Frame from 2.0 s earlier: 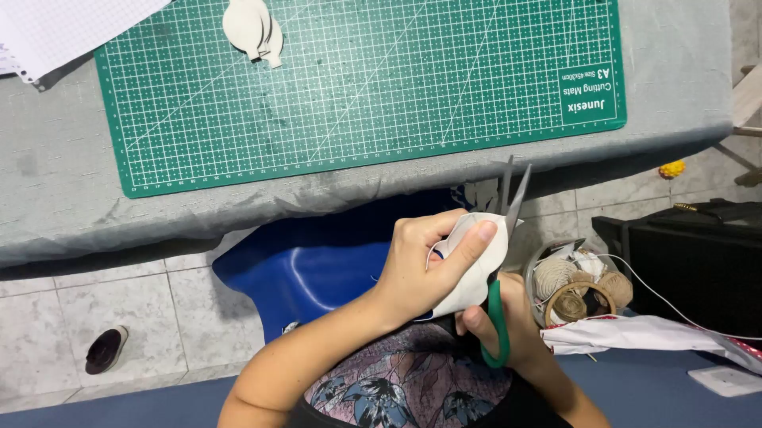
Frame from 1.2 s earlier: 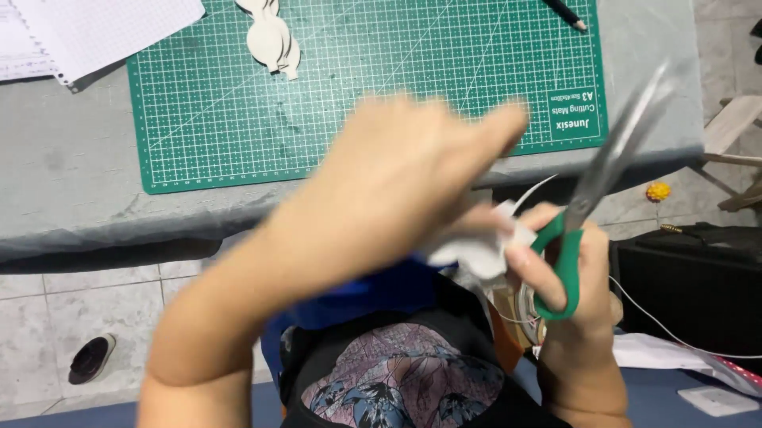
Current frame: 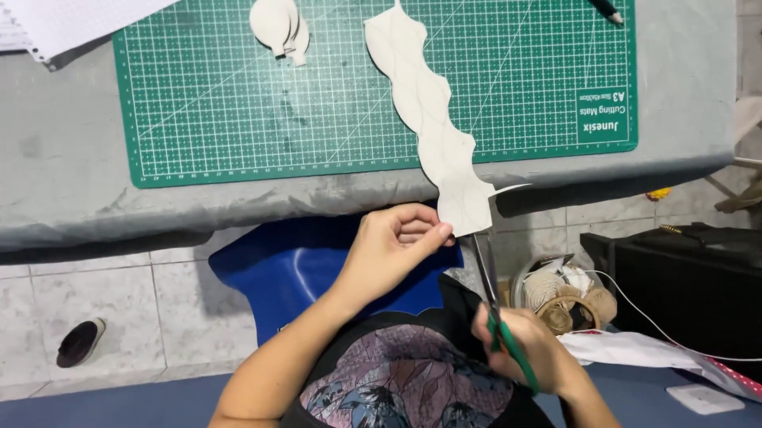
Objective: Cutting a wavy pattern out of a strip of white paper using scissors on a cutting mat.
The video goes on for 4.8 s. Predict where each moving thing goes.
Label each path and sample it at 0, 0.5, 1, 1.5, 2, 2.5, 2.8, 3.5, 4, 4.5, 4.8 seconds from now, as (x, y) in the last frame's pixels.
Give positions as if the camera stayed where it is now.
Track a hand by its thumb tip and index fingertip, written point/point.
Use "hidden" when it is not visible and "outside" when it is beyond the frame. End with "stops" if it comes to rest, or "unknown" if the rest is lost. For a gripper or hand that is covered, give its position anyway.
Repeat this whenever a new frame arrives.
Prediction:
green-handled scissors: (493, 307) (471, 277) (473, 278) (474, 277) (473, 270) (474, 273) (473, 271) (475, 274) (471, 274) (473, 282) (473, 285)
white wavy strip: (430, 122) (445, 127) (446, 129) (443, 129) (433, 133) (433, 134) (433, 134) (433, 138) (444, 145) (445, 150) (447, 152)
left hand: (447, 231)/(445, 231) (456, 237)/(454, 238) (460, 238)/(456, 242) (462, 237)/(458, 241) (467, 240)/(460, 244) (467, 241)/(462, 242) (466, 239)/(461, 238) (461, 240)/(458, 244) (459, 242)/(457, 248) (456, 246)/(454, 255) (453, 244)/(452, 250)
right hand: (483, 353)/(491, 345) (461, 327)/(461, 311) (459, 323)/(463, 310) (458, 319)/(462, 312) (458, 317)/(449, 308) (461, 315)/(458, 315) (456, 314)/(459, 317) (464, 318)/(466, 317) (464, 318)/(461, 314) (465, 323)/(470, 322) (467, 326)/(474, 328)

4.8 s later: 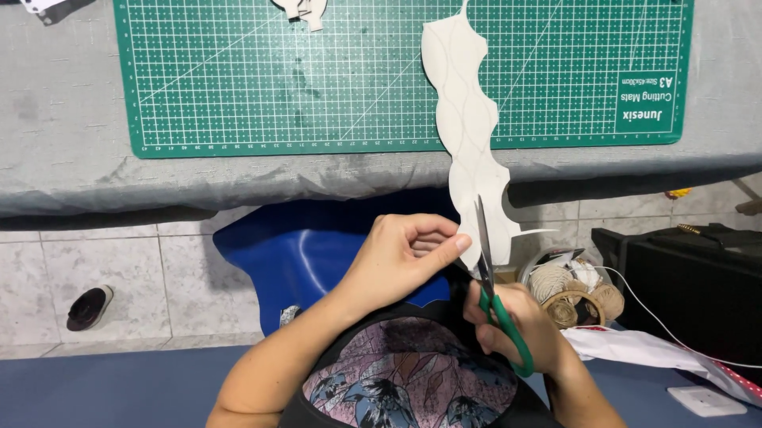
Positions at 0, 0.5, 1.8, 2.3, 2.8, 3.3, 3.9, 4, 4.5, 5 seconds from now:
white wavy strip: (469, 140) (470, 147) (483, 160) (483, 160) (480, 165) (469, 169) (469, 170) (474, 171) (458, 177) (459, 177)
right hand: (480, 330)/(486, 329) (485, 332)/(487, 322) (498, 342)/(514, 318) (491, 338)/(520, 320) (481, 334)/(503, 323) (477, 332)/(476, 324) (473, 331)/(480, 329) (473, 331)/(480, 330) (471, 328)/(464, 318) (471, 326)/(465, 316)

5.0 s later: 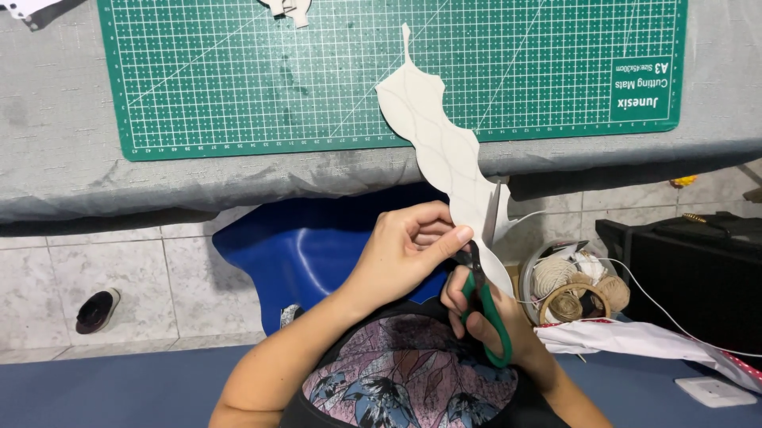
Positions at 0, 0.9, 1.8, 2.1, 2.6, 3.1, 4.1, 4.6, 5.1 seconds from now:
green-handled scissors: (479, 272) (482, 276) (484, 278) (484, 278) (486, 280) (487, 278) (494, 281) stops
white wavy strip: (454, 170) (461, 179) (472, 186) (471, 186) (475, 187) (474, 187) (481, 194) (482, 198) (484, 201)
left hand: (470, 234)/(470, 235) (473, 246)/(466, 254) (468, 242)/(467, 247) (467, 244)/(464, 248) (465, 247)/(465, 249) (467, 246)/(466, 251) (463, 243)/(463, 247) (464, 250)/(464, 255) (465, 249)/(464, 254)
right hand: (468, 320)/(463, 310) (480, 330)/(471, 315) (477, 325)/(472, 314) (481, 329)/(481, 318) (479, 327)/(488, 328) (492, 326)/(476, 312) (490, 333)/(508, 317) (492, 333)/(504, 310) (491, 332)/(514, 312)

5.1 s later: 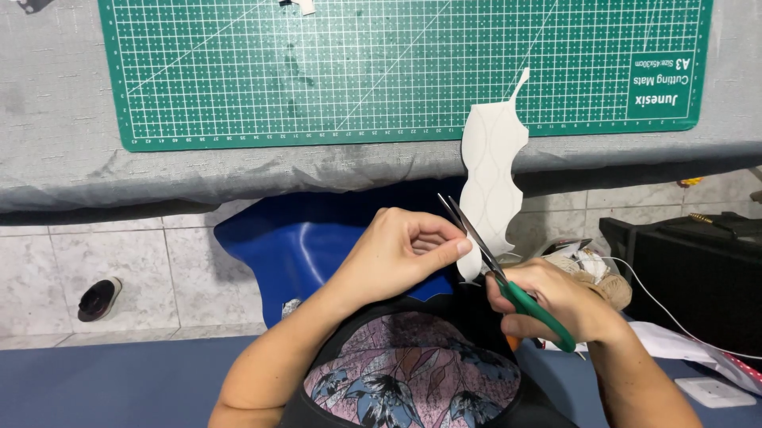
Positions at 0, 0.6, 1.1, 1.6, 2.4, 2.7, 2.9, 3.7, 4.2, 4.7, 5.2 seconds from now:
white wavy strip: (491, 196) (489, 194) (480, 197) (475, 198) (475, 199) (476, 199) (476, 199) (482, 208) (481, 211) (485, 216) (485, 219)
left hand: (470, 246)/(469, 251) (473, 241)/(473, 243) (474, 245)/(469, 248) (476, 247)/(468, 250) (478, 233)/(480, 233) (478, 235)/(477, 238) (479, 234)/(473, 240) (481, 238)/(479, 243) (478, 239)/(471, 249) (479, 244)/(475, 248) (478, 248)/(470, 255)
right hand: (495, 330)/(519, 310) (489, 328)/(487, 323) (475, 329)/(472, 321) (472, 327)/(478, 324) (476, 325)/(470, 318) (476, 324)/(468, 315) (480, 324)/(472, 319) (483, 330)/(474, 317) (476, 328)/(481, 325) (486, 332)/(483, 323) (484, 329)/(493, 328)

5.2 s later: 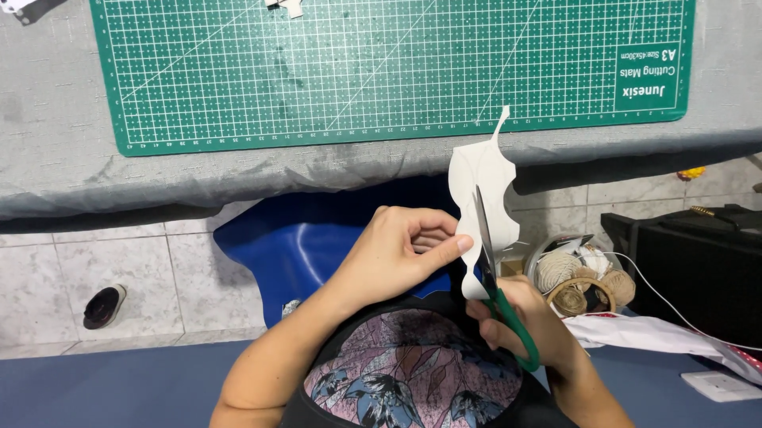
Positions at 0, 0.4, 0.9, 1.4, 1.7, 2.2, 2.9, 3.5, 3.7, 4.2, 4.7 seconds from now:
white wavy strip: (479, 214) (476, 218) (484, 220) (488, 223) (489, 225) (488, 226) (481, 225) (478, 224) (479, 224) (476, 220) (482, 219)
left hand: (472, 243)/(465, 250) (470, 238)/(469, 245) (469, 246)/(466, 250) (467, 243)/(469, 246) (469, 248)/(469, 253) (468, 248)/(466, 255) (469, 241)/(468, 248) (467, 240)/(464, 252) (469, 241)/(465, 253) (471, 226)/(470, 231) (476, 227)/(474, 234)
right hand: (480, 324)/(490, 324) (484, 330)/(485, 319) (491, 331)/(490, 324) (489, 334)/(495, 322) (492, 330)/(483, 315) (489, 333)/(503, 321) (472, 329)/(485, 318) (466, 320)/(462, 304) (465, 321)/(462, 306) (461, 318)/(458, 307) (472, 322)/(458, 305)

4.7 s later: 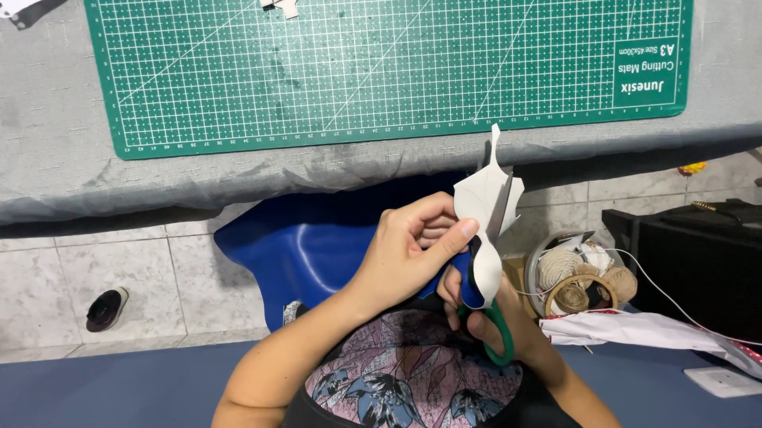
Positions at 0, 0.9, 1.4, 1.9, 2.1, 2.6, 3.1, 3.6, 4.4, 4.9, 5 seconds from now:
white wavy strip: (481, 218) (486, 222) (483, 225) (482, 226) (483, 228) (476, 235) (474, 239) (477, 242) (474, 250) stops
right hand: (472, 321)/(458, 304) (478, 325)/(464, 302) (479, 326)/(468, 305) (480, 326)/(473, 316) (474, 323)/(465, 307) (476, 320)/(472, 313) (477, 325)/(505, 311) (481, 332)/(480, 322) (484, 330)/(503, 317) (476, 327)/(500, 317) (476, 326)/(499, 316)

